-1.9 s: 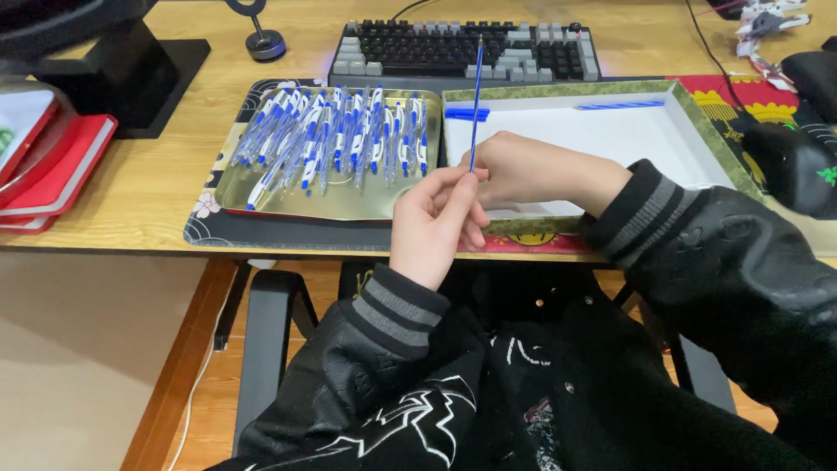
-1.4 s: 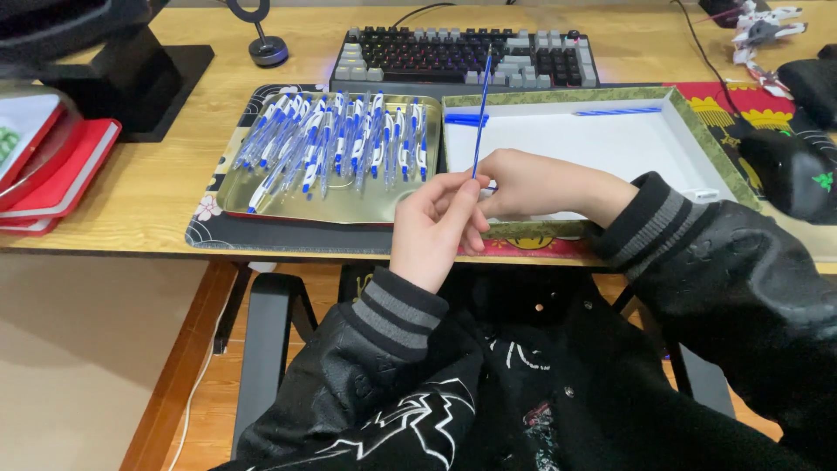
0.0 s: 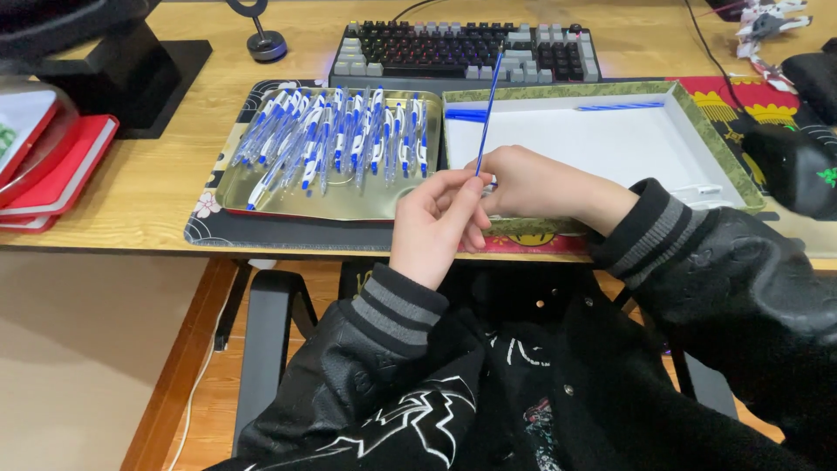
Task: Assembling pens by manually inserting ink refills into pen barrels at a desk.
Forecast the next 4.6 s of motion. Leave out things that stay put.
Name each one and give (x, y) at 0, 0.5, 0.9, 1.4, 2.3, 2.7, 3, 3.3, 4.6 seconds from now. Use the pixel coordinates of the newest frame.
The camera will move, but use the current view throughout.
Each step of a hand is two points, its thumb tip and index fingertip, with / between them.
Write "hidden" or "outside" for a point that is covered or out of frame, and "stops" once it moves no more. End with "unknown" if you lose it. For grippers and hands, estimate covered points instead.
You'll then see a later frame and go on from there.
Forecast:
blue ink refill: (489, 111) (486, 109) (476, 122) (604, 124) (612, 109) (611, 109) (612, 109) (614, 109) hidden
blue ink refill: (490, 186) (499, 147) (507, 107) (605, 116) (633, 110) (631, 109) (631, 109) (633, 108) (788, 45)
left hand: (474, 182)/(488, 175) (474, 179)/(487, 174) (474, 179)/(484, 179) (487, 197)/(489, 209) (487, 198)/(493, 216) (486, 198)/(492, 215) (486, 198)/(492, 215) (487, 198)/(492, 215) (316, 182)/(307, 175)
right hand: (462, 216)/(468, 205) (465, 196)/(467, 183) (477, 133)/(463, 142) (607, 124)/(625, 139) (623, 117)/(629, 111) (621, 115)/(628, 111) (623, 115)/(624, 110) (623, 117)/(628, 104) (766, 48)/(732, 71)

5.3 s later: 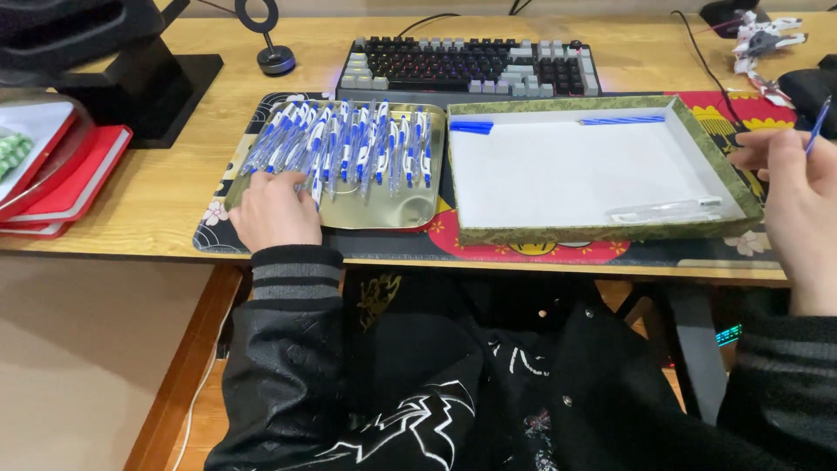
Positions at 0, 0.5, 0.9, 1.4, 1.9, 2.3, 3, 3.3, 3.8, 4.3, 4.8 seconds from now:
blue ink refill: (813, 133) (812, 130) (720, 134) (603, 204) (602, 183) (575, 209) (583, 205) (568, 209) (576, 202) (575, 196) (619, 172)
clear pen barrel with white clip: hidden (281, 145) (553, 162) (529, 268) (507, 208) (514, 219) (513, 219) (513, 221) (505, 224) (521, 233) (507, 227)
blue pen push button: hidden hidden (640, 147) (579, 158) (533, 167) (479, 157) (468, 160) (468, 162) (488, 159) (519, 175) (504, 165)
left hand: (299, 193)/(300, 178) (269, 154)/(270, 129) (462, 184)/(458, 156) (548, 238)/(560, 239) (502, 195)/(513, 188) (500, 195)/(508, 178) (498, 193)/(499, 188) (497, 196)/(497, 189) (506, 201)/(503, 177) (532, 221)/(522, 201) (520, 209)/(513, 193)
right hand: (782, 129)/(741, 145) (784, 122)/(738, 141) (688, 128)/(633, 133) (567, 207)/(545, 215) (581, 171)/(563, 227) (543, 201)/(515, 192) (556, 195)/(528, 190) (546, 202)/(520, 192) (551, 192)/(519, 204) (573, 183)/(532, 209) (609, 162)/(570, 167)

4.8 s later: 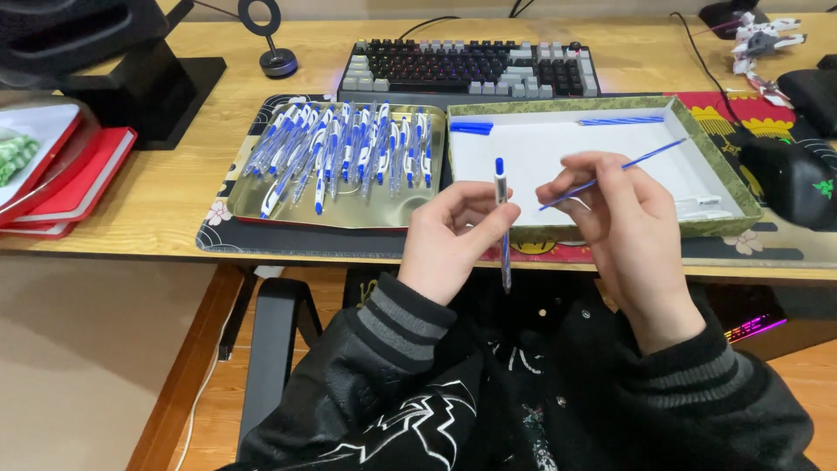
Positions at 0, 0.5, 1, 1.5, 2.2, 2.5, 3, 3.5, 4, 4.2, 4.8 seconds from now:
blue ink refill: (613, 173) (618, 183) (628, 120) (481, 119) (463, 117) (462, 117) (492, 110) (539, 161) (546, 102) (600, 53) (688, 105)
clear pen barrel with white clip: (504, 228) (527, 245) (537, 274) (529, 269) (528, 272) (528, 271) (498, 234) (469, 176) (495, 136) (534, 100) (657, 122)
blue pen push button: (500, 166) (560, 193) (559, 149) (475, 147) (459, 131) (458, 131) (469, 134) stops
left hand: (516, 210)/(509, 194) (548, 248)/(538, 230) (548, 252)/(559, 247) (539, 246)/(544, 237) (542, 249)/(547, 240) (542, 252)/(547, 240) (495, 210)/(491, 177) (434, 166)/(431, 159) (520, 219)/(526, 226) (523, 225)/(530, 228) (522, 227)/(531, 232)
right hand: (603, 163)/(565, 168) (566, 184)/(551, 187) (574, 120)/(560, 141) (491, 150)/(486, 145) (470, 141)/(468, 130) (466, 138)/(473, 132) (473, 125)/(481, 145) (511, 197)/(478, 176) (500, 139)/(495, 144) (538, 88)/(521, 86) (648, 119)/(661, 148)

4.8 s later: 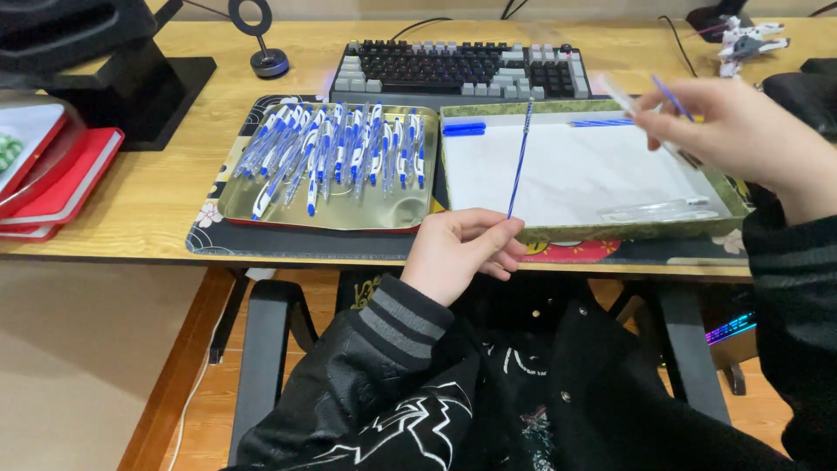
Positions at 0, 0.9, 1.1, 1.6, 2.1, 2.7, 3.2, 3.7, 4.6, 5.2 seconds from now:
blue ink refill: (677, 103) (682, 173) (691, 155) (693, 125) (636, 150) (620, 152) (628, 169) (638, 170) (559, 89) (466, 181)
clear pen barrel with white clip: (647, 120) (669, 187) (694, 171) (658, 142) (629, 168) (624, 177) (634, 194) (641, 203) (644, 201) (649, 197)
blue ink refill: (521, 160) (513, 152) (514, 152) (512, 152) (511, 152) (510, 152) (511, 153) (513, 153) (574, 213) (549, 184)
left hand: (516, 225)/(525, 230) (514, 223)/(521, 231) (515, 224)/(523, 230) (514, 223)/(522, 230) (512, 225)/(522, 228) (512, 224)/(522, 229) (515, 225)/(522, 230) (512, 224)/(522, 231) (540, 267)/(545, 269) (514, 243)/(520, 240)
right hand: (639, 118)/(652, 147) (669, 197)/(688, 206) (673, 173)/(693, 166) (653, 148)/(653, 153) (623, 172)/(635, 176) (610, 170)/(620, 163) (612, 191)/(621, 191) (619, 199)/(630, 202) (517, 119)/(511, 133) (457, 216)/(460, 209)

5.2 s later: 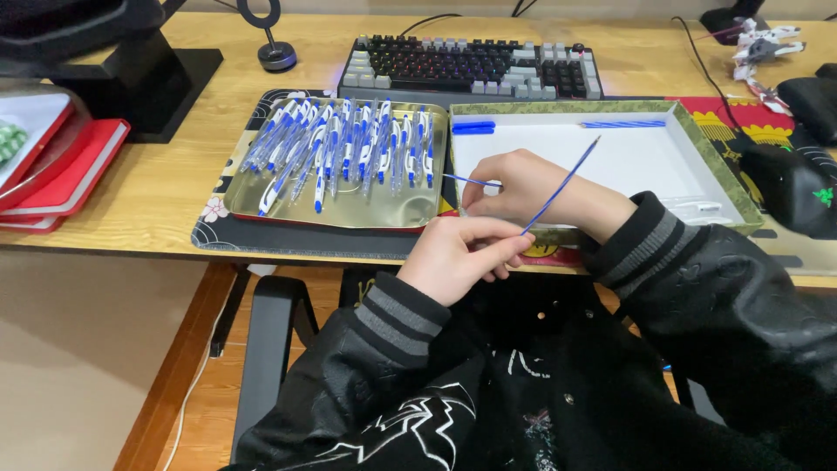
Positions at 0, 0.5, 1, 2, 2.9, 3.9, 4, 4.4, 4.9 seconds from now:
blue ink refill: (476, 181) (474, 181) (473, 184) (541, 102) (624, 131) stops
blue ink refill: (561, 186) (560, 183) (554, 174) (504, 144) (620, 143) (616, 129) stops
left hand: (525, 244)/(529, 241) (526, 247)/(530, 244) (525, 240)/(531, 237) (507, 210)/(521, 211) (508, 224)/(527, 227) stops
right hand: (466, 215)/(468, 208) (464, 216)/(464, 204) (467, 218)/(465, 206) (520, 132)/(487, 123) (639, 145)/(634, 165) (632, 137)/(634, 123) stops

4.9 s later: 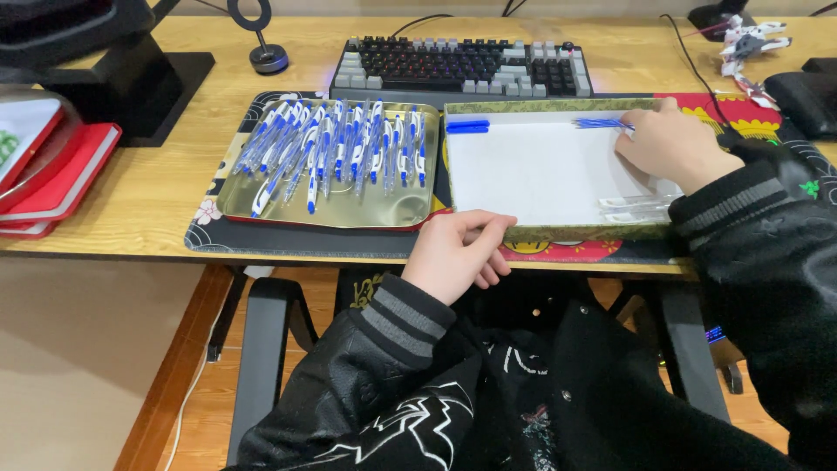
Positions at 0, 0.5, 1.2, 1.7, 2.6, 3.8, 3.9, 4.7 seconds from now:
blue ink refill: (619, 126) (616, 129) (614, 130) (620, 126) (657, 173) (686, 154) (683, 154) (565, 218)
blue and white ballpoint pen: (315, 173) (315, 173) (315, 173) (315, 173) (316, 162) (308, 112) (328, 113) (513, 212)
left hand: (503, 223)/(522, 226) (503, 223)/(519, 224) (504, 221)/(521, 224) (502, 219)/(518, 211) (338, 182)/(331, 174) (296, 141)/(247, 95) (313, 142)/(269, 94) (499, 205)/(501, 170)
right hand: (623, 131)/(623, 115) (624, 135)/(627, 143) (624, 138)/(630, 143) (623, 134)/(626, 115) (633, 168)/(611, 170) (683, 130)/(630, 139) (671, 135)/(633, 174) (539, 208)/(510, 204)

